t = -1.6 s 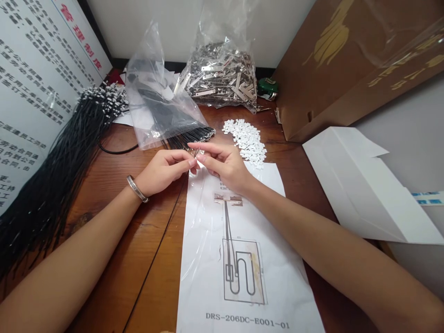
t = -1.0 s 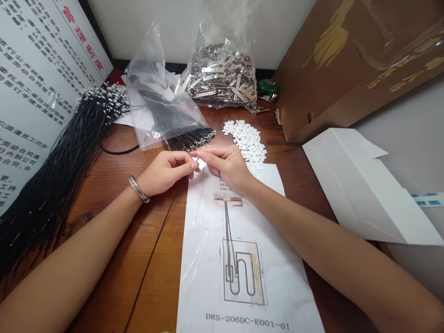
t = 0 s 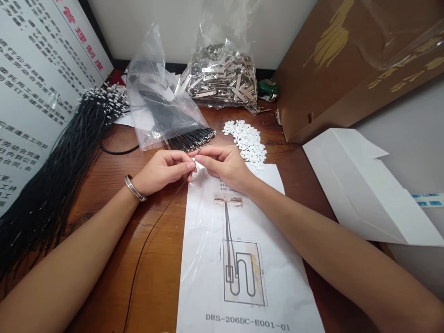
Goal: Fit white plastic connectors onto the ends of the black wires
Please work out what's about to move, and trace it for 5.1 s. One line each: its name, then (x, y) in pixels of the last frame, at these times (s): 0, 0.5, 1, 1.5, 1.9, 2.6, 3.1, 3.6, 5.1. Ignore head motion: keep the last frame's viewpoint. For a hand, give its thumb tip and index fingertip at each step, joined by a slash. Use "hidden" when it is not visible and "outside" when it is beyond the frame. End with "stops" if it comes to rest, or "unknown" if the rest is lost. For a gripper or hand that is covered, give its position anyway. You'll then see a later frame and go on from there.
thin black wire with metal terminal: (149, 236) (169, 240) (168, 238) (166, 239) (163, 239) (158, 237) (157, 238) (152, 238) (152, 236)
small white plastic connector: (194, 159) (196, 159) (195, 159) (194, 159) (195, 158) (197, 157) (197, 157) (235, 142) hidden
left hand: (202, 168)/(191, 174) (206, 172)/(195, 174) (208, 165)/(191, 176) (209, 167)/(192, 175) (207, 165)/(195, 167) (201, 161)/(195, 164) (200, 160)/(194, 166) (200, 166)/(190, 173) (199, 160)/(189, 166)
right hand: (194, 157)/(189, 160) (195, 155)/(192, 156) (191, 160)/(186, 158) (193, 157)/(188, 155) (192, 159)/(187, 155) (197, 157)/(195, 156) (195, 159)/(194, 158) (241, 146)/(236, 145) (193, 154)/(193, 152)

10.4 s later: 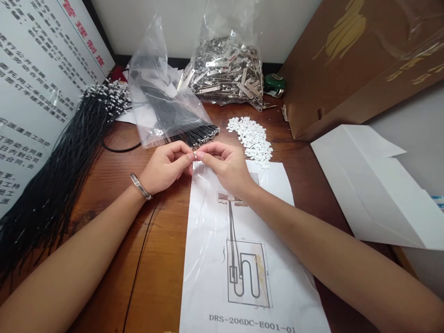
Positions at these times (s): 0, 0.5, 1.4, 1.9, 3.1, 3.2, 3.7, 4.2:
thin black wire with metal terminal: (146, 235) (144, 235) (139, 236) stops
left hand: (200, 157)/(191, 161) (199, 159)/(192, 162) (199, 163)/(197, 166) (201, 163)/(196, 166) (198, 165)/(195, 173) (198, 165)/(196, 172) (195, 165)/(191, 171) (196, 166)/(190, 169)
right hand: (195, 153)/(197, 155) (196, 155)/(198, 157) (199, 158)/(203, 161) (201, 158)/(204, 161) (198, 161)/(203, 164) stops

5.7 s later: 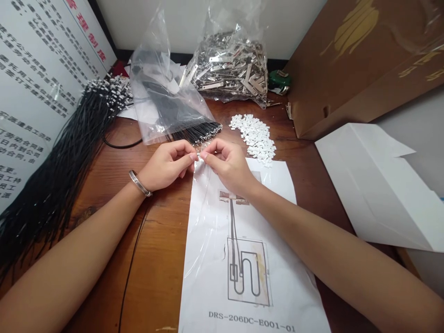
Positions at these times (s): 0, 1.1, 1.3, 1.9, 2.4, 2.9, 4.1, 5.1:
thin black wire with metal terminal: (139, 235) (137, 235) (141, 236) (141, 234) (153, 234) (152, 234) (169, 207) hidden
left hand: (203, 157)/(194, 163) (206, 158)/(194, 164) (208, 160)/(194, 164) (203, 151)/(191, 157) (202, 156)/(195, 160) (202, 155)/(193, 161) (198, 149)/(195, 163) (170, 129)/(163, 132)
right hand: (198, 154)/(206, 159) (196, 155)/(204, 161) (196, 155)/(203, 160) (196, 153)/(200, 154) (198, 152)/(196, 150) (199, 152)/(196, 153) (233, 123)/(234, 133) (218, 133)/(223, 136)

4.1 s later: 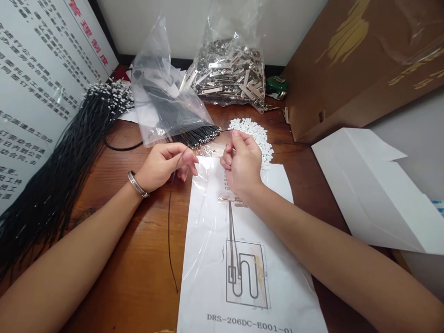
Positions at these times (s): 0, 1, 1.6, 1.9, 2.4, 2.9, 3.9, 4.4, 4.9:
left hand: (198, 152)/(194, 165) (170, 131)/(164, 135) (174, 162)/(175, 155) (177, 157)/(175, 153) (175, 144)/(174, 145) (173, 140)/(172, 141) (176, 146)/(177, 150) (170, 140)/(174, 149) (172, 142)/(175, 140)
right hand: (232, 126)/(233, 136) (217, 136)/(222, 139) (245, 142)/(244, 140) (242, 145)/(243, 142) (247, 143)/(242, 137) (246, 142)/(242, 145) (184, 158)/(177, 152) (179, 160)/(172, 149) (179, 161)/(174, 147)

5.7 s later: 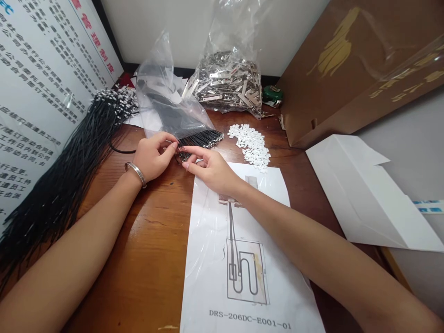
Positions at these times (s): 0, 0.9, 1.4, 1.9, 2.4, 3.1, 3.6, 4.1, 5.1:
left hand: (176, 145)/(177, 145) (179, 150)/(181, 149) (179, 150)/(182, 150) (179, 150)/(187, 146) (169, 145)/(173, 146) (178, 145)/(182, 145) (182, 144)/(182, 143) (180, 141)/(182, 146) (184, 146)/(188, 147)
right hand: (183, 164)/(175, 152) (184, 164)/(176, 152) (184, 164)/(177, 151) (184, 165)/(176, 156) (191, 156)/(187, 159) (196, 157)/(190, 160) (197, 158)/(189, 160) (195, 157)/(190, 161) (194, 157)/(186, 157)

